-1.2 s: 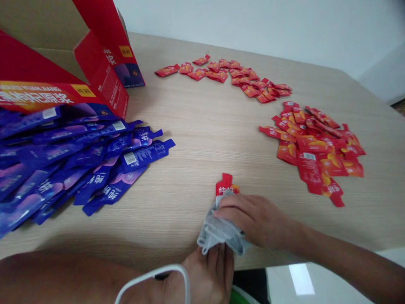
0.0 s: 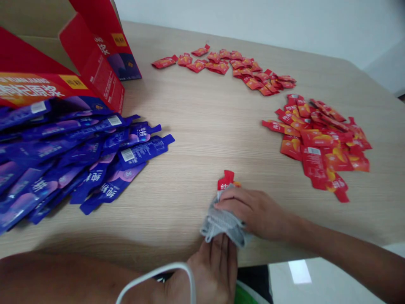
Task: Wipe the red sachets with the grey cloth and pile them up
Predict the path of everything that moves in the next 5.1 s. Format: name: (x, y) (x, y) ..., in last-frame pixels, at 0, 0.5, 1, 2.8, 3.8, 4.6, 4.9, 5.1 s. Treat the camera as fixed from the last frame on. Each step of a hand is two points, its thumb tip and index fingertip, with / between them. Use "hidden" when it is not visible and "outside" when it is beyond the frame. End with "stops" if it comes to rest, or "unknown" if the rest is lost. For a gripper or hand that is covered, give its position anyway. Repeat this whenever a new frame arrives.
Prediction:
grey cloth: (223, 224) (222, 233) (231, 213) (302, 191) (353, 155) hidden hidden hidden
red sachet: (227, 194) (229, 195) (226, 185) hidden hidden hidden hidden hidden
left hand: (230, 265)/(234, 244) (228, 262)/(231, 247) (228, 268)/(234, 245) (270, 157)/(264, 164) (339, 92)/(328, 94) (245, 94)/(239, 86) (256, 91)/(253, 81) (258, 88)/(255, 80)
right hand: (229, 209)/(217, 204) (235, 226)/(221, 219) (239, 206)/(224, 196) (293, 199)/(314, 177) (338, 185)/(376, 161) unknown

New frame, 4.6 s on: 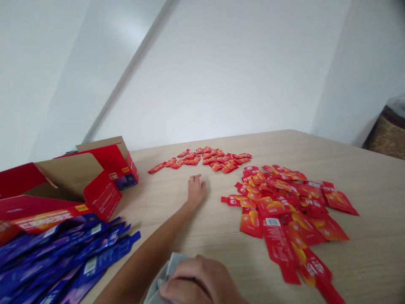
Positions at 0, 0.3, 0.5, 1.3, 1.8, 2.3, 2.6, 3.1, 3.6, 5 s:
grey cloth: hidden hidden hidden (214, 234) (210, 239) (202, 246) outside outside outside (174, 261)
red sachet: (216, 166) (216, 166) (221, 167) (200, 212) (173, 274) (173, 271) (174, 263) (175, 263) (176, 261) (171, 286)
left hand: (207, 180)/(202, 175) (219, 173)/(215, 167) (221, 170)/(218, 165) (209, 228)/(207, 219) outside outside outside outside outside outside

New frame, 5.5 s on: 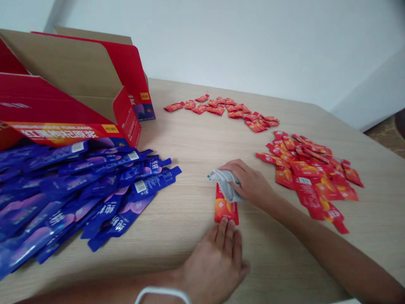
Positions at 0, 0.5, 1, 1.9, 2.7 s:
grey cloth: (226, 183) (223, 174) (222, 180) (260, 176) (327, 208)
red sachet: (226, 204) (225, 201) (225, 202) (221, 186) hidden
left hand: (251, 266)/(237, 233) (251, 267)/(238, 233) (250, 268)/(238, 233) (228, 205)/(231, 184) (286, 147)/(296, 141)
right hand: (228, 182)/(218, 173) (227, 174)/(219, 165) (226, 181)/(218, 173) (261, 174)/(258, 160) (314, 210)/(338, 186)

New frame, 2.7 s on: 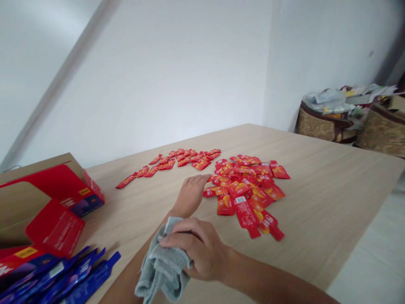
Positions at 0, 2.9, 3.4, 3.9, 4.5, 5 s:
grey cloth: (165, 263) hidden (171, 248) (176, 250) (180, 242) outside
red sachet: hidden (178, 162) (180, 178) (171, 263) (163, 301) (162, 287)
left hand: (202, 187)/(211, 177) (185, 164)/(179, 162) (182, 182)/(176, 180) (175, 269)/(172, 264) outside outside

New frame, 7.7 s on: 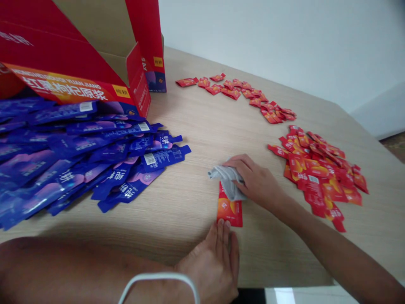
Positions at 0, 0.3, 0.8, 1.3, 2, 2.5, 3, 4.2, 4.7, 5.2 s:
grey cloth: (228, 180) (225, 213) (227, 208) (236, 165) (275, 178) (300, 181) outside (360, 210) (352, 194) (347, 183)
red sachet: (230, 205) (228, 193) (228, 191) (228, 202) (215, 190) (223, 184) (264, 132) (336, 153) stops
red sachet: (272, 117) (272, 117) (272, 117) (272, 117) (272, 117) (272, 117) (272, 117) (272, 117) (277, 115) (263, 120)
left hand: (236, 265)/(235, 235) (238, 269)/(234, 237) (235, 266)/(233, 241) (240, 269)/(234, 237) (212, 223)/(236, 184) (218, 194)/(234, 185) (282, 145)/(266, 147) (276, 133)/(268, 130) (276, 122)/(275, 114) (270, 125)/(268, 118)
right hand: (234, 178)/(224, 167) (231, 209)/(219, 200) (236, 204)/(222, 193) (239, 162)/(234, 152) (276, 179)/(277, 161) (297, 180)/(306, 159) (394, 215)/outside (341, 210)/(382, 186) unknown

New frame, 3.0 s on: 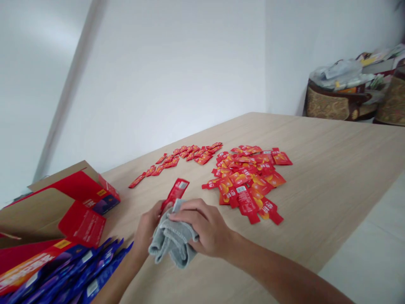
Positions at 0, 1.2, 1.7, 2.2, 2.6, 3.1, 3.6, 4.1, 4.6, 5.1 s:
grey cloth: (173, 237) (169, 249) (179, 232) (188, 219) (194, 210) (187, 223) (191, 227) (167, 298) (163, 287) (169, 267)
red sachet: (175, 194) (251, 156) stops
red sachet: (203, 159) (203, 159) (205, 158) (199, 167) (175, 204) (172, 263) (172, 268) (170, 263) (170, 261) (171, 281)
left hand: (170, 207)/(174, 209) (195, 181)/(194, 180) (206, 163)/(202, 159) (204, 168)/(200, 165) (183, 207)/(181, 201) (183, 303)/(183, 273) outside/(184, 290) outside outside outside
right hand: (181, 240)/(170, 218) (180, 248)/(166, 228) unknown

